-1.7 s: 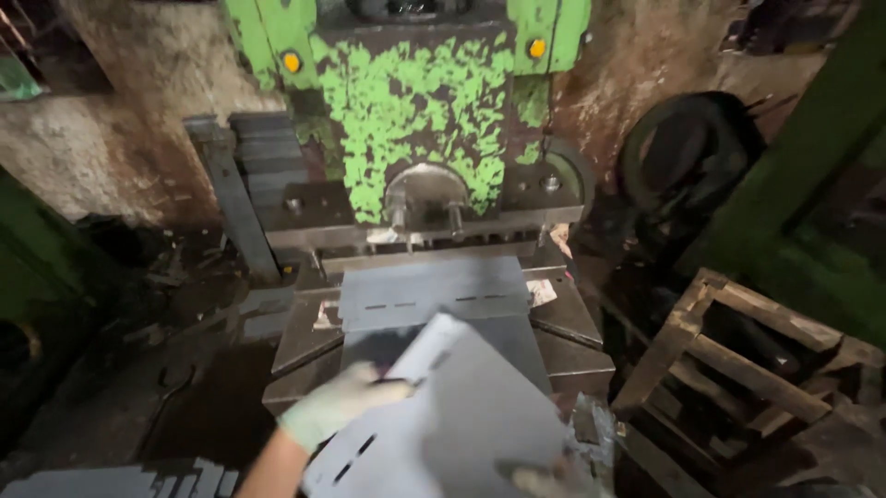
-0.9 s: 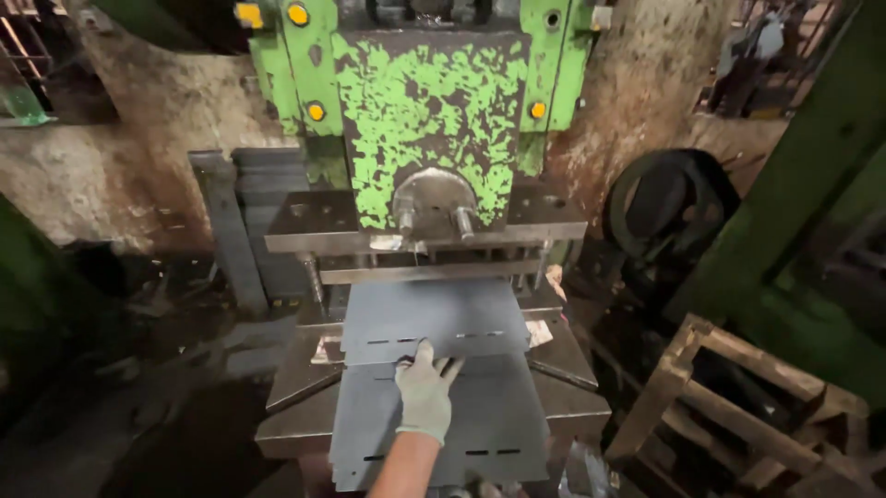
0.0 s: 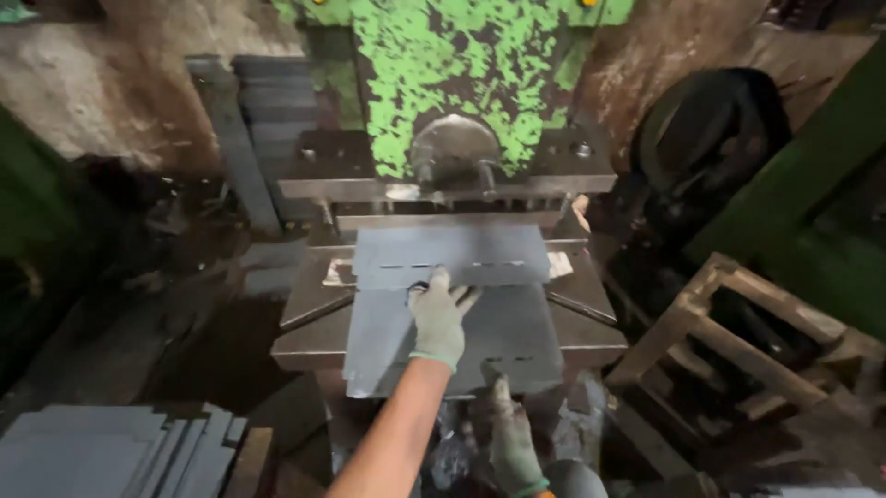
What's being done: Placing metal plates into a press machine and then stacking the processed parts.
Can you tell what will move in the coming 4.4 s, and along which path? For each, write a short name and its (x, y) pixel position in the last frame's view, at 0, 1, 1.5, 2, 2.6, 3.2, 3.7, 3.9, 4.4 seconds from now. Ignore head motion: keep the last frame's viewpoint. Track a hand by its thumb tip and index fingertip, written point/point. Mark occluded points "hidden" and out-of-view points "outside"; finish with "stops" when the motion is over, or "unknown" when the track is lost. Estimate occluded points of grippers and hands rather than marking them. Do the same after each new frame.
grey metal plate: (451, 252) (455, 257) (459, 302) (462, 347) (466, 362) (458, 304) (472, 345) (478, 362) (485, 365)
grey metal plate: (69, 459) (69, 459) outside (199, 387) (449, 269) (444, 296) (438, 324) (448, 269) (458, 266)
left hand: (443, 277)/(435, 281) (400, 318)/(410, 321) outside (172, 434)/(191, 434) (413, 290)/(413, 296) unknown
right hand: (498, 415)/(497, 393) (505, 281)/(501, 271) unknown

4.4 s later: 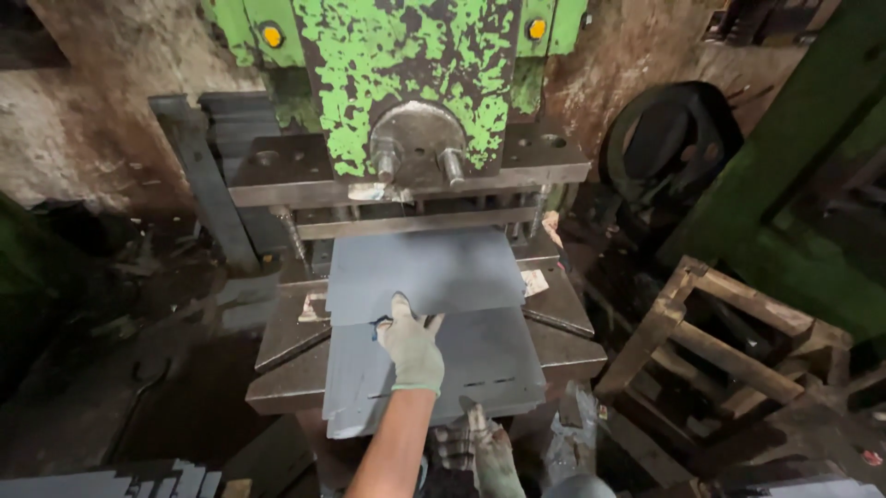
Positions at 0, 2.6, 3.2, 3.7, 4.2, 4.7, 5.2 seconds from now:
grey metal plate: (457, 362) (430, 349) (430, 349) (430, 349) (430, 349) hidden hidden
grey metal plate: (425, 273) (472, 429) (369, 334) (424, 278) (423, 289) (468, 291) (436, 369)
grey metal plate: (62, 486) (62, 486) (497, 330) (477, 381) (451, 448) (353, 350) (417, 276)
left hand: (397, 293)/(395, 300) (415, 317)/(408, 328) (320, 358)/(326, 365) (407, 304)/(408, 309) (415, 365)/(417, 367) (299, 399)/(292, 398) (401, 303)/(401, 310)
right hand: (480, 407)/(461, 404) (532, 467)/(528, 425) (484, 377)/(470, 369) unknown

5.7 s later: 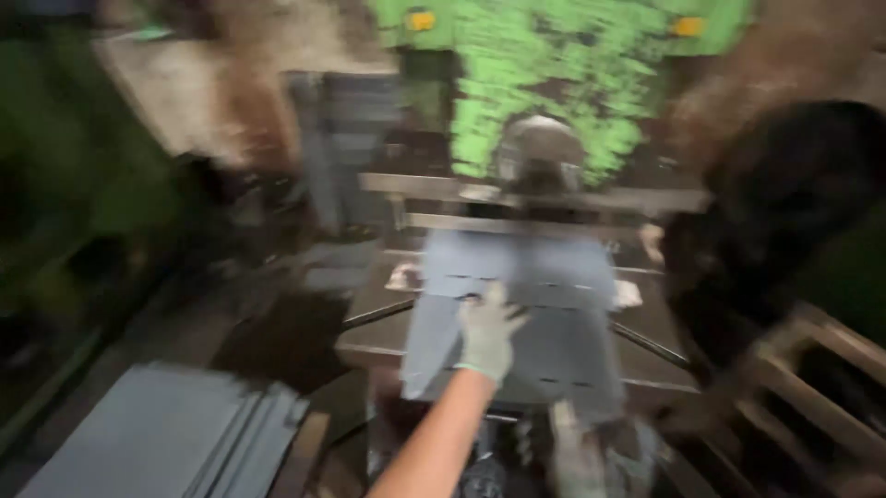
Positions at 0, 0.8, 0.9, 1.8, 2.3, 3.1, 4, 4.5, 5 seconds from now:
grey metal plate: (519, 353) (476, 357) hidden hidden hidden hidden hidden hidden hidden
grey metal plate: (515, 270) (515, 284) (513, 322) (567, 358) (523, 354) (511, 331) stops
grey metal plate: (131, 436) (98, 493) (86, 486) (428, 328) (531, 260) (531, 269) hidden hidden (533, 424)
grey metal plate: hidden hidden hidden (214, 407) (214, 407) (214, 407) (488, 262) (521, 263) (509, 272)
left hand: (489, 291)/(488, 290) (207, 488)/(187, 477) (220, 464)/(166, 447) (379, 356)/(380, 357) (506, 281)/(506, 287) (274, 411)/(241, 416) (462, 295)/(470, 306) (506, 281)/(503, 290) (495, 347)/(482, 336)
right hand: (569, 399)/(541, 410) (545, 330)/(537, 320) (552, 365)/(549, 350) (543, 419)/(527, 414) (536, 405)/(516, 418) (582, 282)/(558, 281) unknown

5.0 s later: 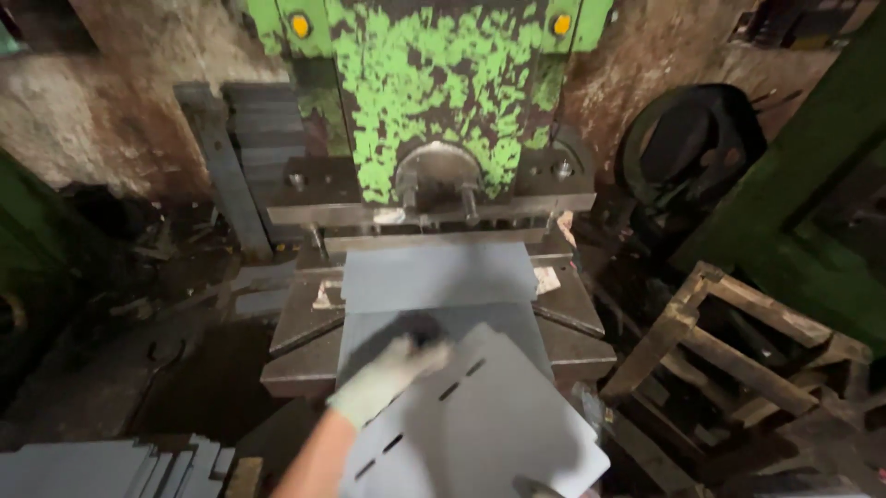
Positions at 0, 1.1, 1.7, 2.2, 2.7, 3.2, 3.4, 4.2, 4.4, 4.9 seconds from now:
grey metal plate: (471, 436) (435, 264) (413, 314) (439, 270) (440, 280) (494, 268) (439, 354) (447, 342) (438, 356) (438, 356)
grey metal plate: (438, 274) hidden hidden hidden (460, 430) (379, 319) (420, 255) (437, 264) (439, 265) (440, 272)
left hand: (431, 355)/(418, 345) (404, 291)/(404, 298) (378, 356)/(384, 359) (414, 296)/(413, 303) (438, 350)/(428, 356) (343, 379)/(324, 346) (399, 282)/(401, 283) (426, 285)/(424, 290) (425, 278)/(427, 284) (353, 393)/(368, 391)

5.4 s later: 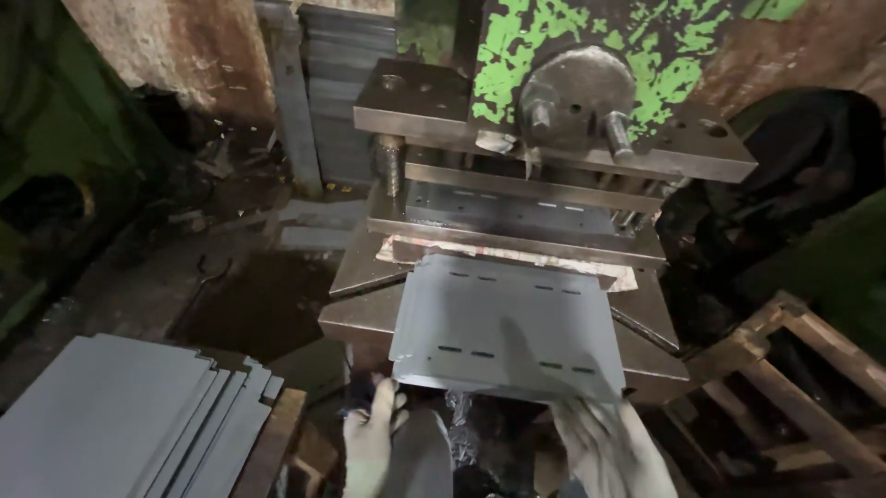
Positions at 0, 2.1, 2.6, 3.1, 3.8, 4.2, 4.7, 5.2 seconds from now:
stack of slotted metal plates: (507, 335) hidden outside outside outside outside outside outside

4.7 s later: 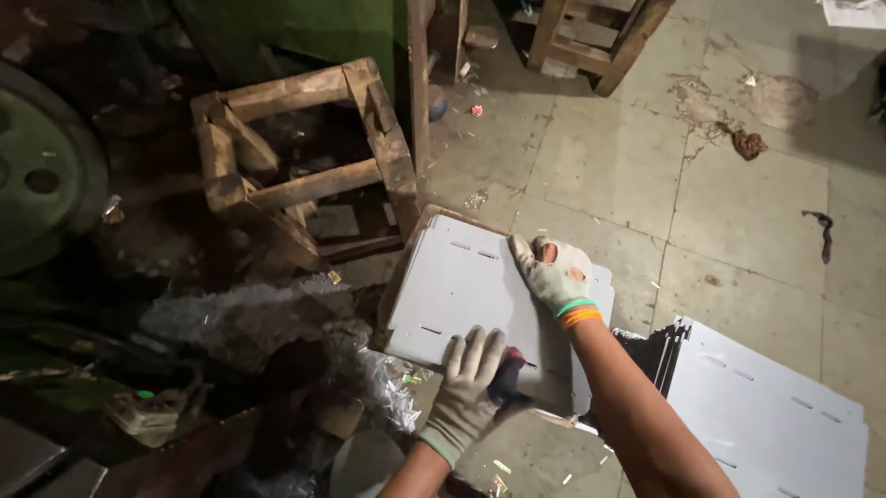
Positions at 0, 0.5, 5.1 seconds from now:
left hand: (527, 402)/(511, 351) (533, 406)/(514, 355) outside

